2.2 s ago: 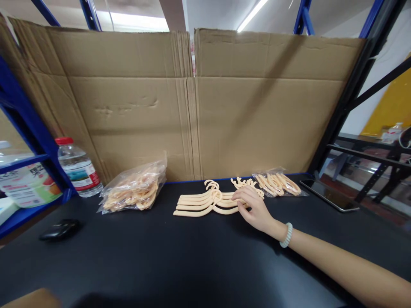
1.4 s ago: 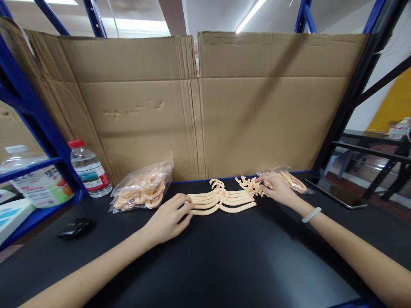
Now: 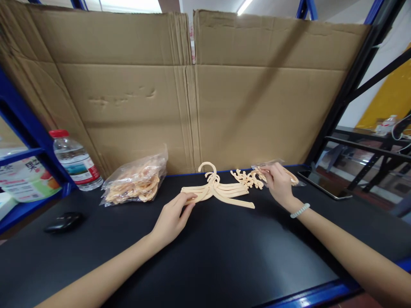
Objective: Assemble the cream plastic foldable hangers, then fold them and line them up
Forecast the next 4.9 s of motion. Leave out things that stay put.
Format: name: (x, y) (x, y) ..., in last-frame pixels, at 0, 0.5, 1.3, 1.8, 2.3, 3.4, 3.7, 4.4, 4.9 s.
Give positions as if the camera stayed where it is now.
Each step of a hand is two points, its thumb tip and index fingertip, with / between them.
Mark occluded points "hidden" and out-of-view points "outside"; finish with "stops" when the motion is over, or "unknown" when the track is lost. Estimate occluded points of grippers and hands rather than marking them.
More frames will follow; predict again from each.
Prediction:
cream plastic hanger: (213, 192) (212, 193) (212, 195) (210, 195) (209, 196) (209, 191) (208, 193) (210, 221) (210, 220)
cream plastic hanger end hook: (264, 175) (250, 182) (244, 178) (251, 184) (250, 186) (256, 181) (256, 190) (265, 214) (266, 213)
left hand: (192, 204)/(196, 199) (192, 203)/(196, 199) (191, 202)/(193, 199) (190, 202)/(192, 200) (189, 203)/(191, 201) (187, 203)/(192, 197) (183, 201)/(183, 205) (192, 229)/(192, 229) (191, 219)/(191, 218)
right hand: (262, 170)/(259, 172) (251, 182)/(249, 185) (246, 189)/(248, 187) (245, 192)/(249, 191) (243, 191)/(244, 196) (244, 188)/(243, 186) (256, 188)/(255, 187) (275, 289)/(250, 265) unknown

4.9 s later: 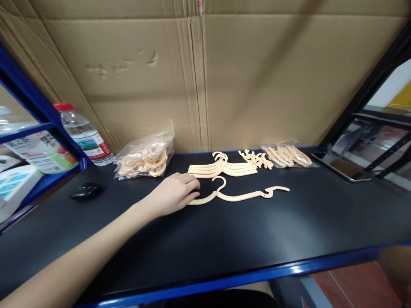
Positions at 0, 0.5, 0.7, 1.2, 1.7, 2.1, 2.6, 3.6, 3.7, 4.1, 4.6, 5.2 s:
cream plastic hanger: (217, 194) (216, 183) stops
cream plastic hanger: hidden (219, 168) (219, 168) (219, 168) (219, 168) (220, 166) (218, 163) (219, 156) (219, 157) (219, 160) stops
cream plastic hanger end hook: (273, 191) (266, 183) (264, 180) stops
cream plastic hanger end hook: hidden hidden hidden hidden hidden (268, 161) (270, 156) (271, 149) (272, 157) (267, 160) (265, 162) (268, 159)
left hand: (198, 193)/(198, 191) (205, 202)/(209, 177) (209, 207)/(207, 177) (204, 188)/(204, 171) (190, 171)/(192, 166) (193, 169)/(193, 170) (191, 168)/(185, 169) (191, 174)/(180, 176) (191, 175)/(180, 177) stops

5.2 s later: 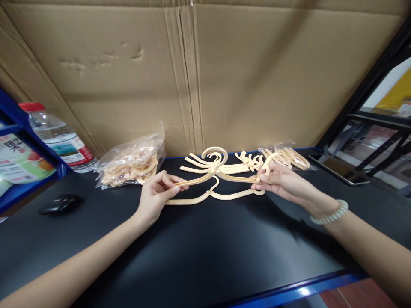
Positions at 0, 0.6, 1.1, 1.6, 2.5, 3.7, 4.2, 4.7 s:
cream plastic hanger: (215, 174) (212, 170) (212, 185) (212, 199) (213, 193) stops
cream plastic hanger end hook: (267, 164) (270, 161) (271, 174) (267, 196) (266, 191) stops
left hand: (183, 187)/(172, 190) (187, 190)/(190, 183) (176, 196)/(175, 201) (176, 206)/(176, 212) (178, 196)/(182, 197) (169, 184)/(177, 175) (173, 181)/(178, 175) (172, 181)/(178, 178)
right hand: (258, 177)/(262, 175) (257, 171)/(259, 170) (271, 173)/(267, 172) (265, 193)/(267, 192) (265, 188)/(267, 190) (271, 170)/(265, 174) (272, 167)/(264, 170) (275, 163)/(266, 167)

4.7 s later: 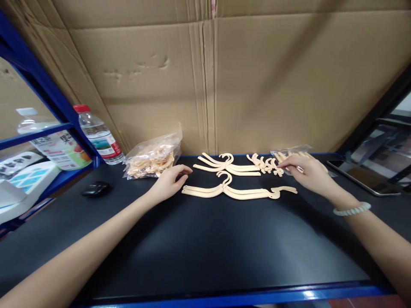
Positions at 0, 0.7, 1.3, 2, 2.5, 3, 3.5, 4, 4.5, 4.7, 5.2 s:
cream plastic hanger: (225, 169) (225, 169) (225, 170) (226, 166) (216, 161) (220, 165) (223, 171) (223, 172) stops
cream plastic hanger end hook: hidden hidden (269, 166) (276, 158) (281, 160) (269, 158) (270, 158) (265, 161) (273, 161) (273, 161) (270, 163)
left hand: (187, 176)/(192, 173) (199, 170)/(203, 165) (203, 170)/(207, 170) (204, 166)/(205, 166) (198, 178)/(201, 173) (197, 180)/(203, 178) (197, 181)/(203, 179) (198, 181)/(204, 179) stops
right hand: (289, 165)/(279, 168) (282, 164)/(277, 166) (270, 166)/(266, 168) (274, 160)/(269, 162) (281, 157)/(279, 155) (274, 165)/(272, 164) (268, 171)/(270, 175) (266, 173)/(267, 178) (268, 172)/(269, 179) (267, 173)/(269, 179) (266, 175)/(270, 181)

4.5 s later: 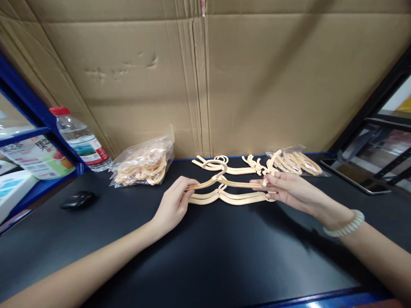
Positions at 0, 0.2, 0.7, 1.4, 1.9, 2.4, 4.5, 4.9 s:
cream plastic hanger: (220, 179) (220, 179) (220, 180) (217, 172) (221, 175) (219, 203) (220, 196) (220, 196)
cream plastic hanger end hook: (270, 165) (270, 166) (267, 168) (275, 165) (282, 172) (284, 201) stops
left hand: (191, 189)/(198, 186) (192, 189)/(199, 186) (192, 189)/(200, 188) (192, 190)/(201, 185) (189, 190)/(195, 193) (186, 205)/(187, 211) (192, 203)/(192, 200) (191, 198)/(194, 196)
right hand: (265, 176)/(266, 183) (264, 177)/(266, 183) (263, 180)/(267, 185) (263, 174)/(268, 177) (288, 161)/(294, 173) (296, 201)/(310, 213) (339, 164)/(352, 159) (279, 171)/(275, 167)

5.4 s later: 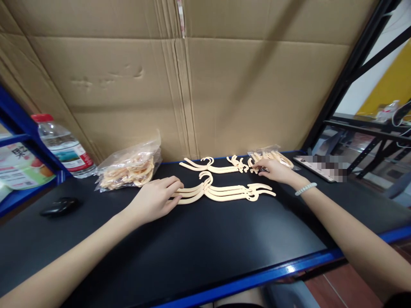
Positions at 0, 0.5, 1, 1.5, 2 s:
cream plastic hanger end hook: (252, 167) (251, 166) (250, 166) (253, 162) (263, 155)
left hand: (178, 194)/(180, 192) (178, 194)/(180, 192) (178, 194)/(180, 192) (178, 193)/(181, 189) (189, 174)/(193, 168)
right hand: (259, 173)/(251, 170) (254, 171)/(252, 174) (252, 172)/(250, 174) (254, 162)/(251, 163) (263, 151)/(261, 151)

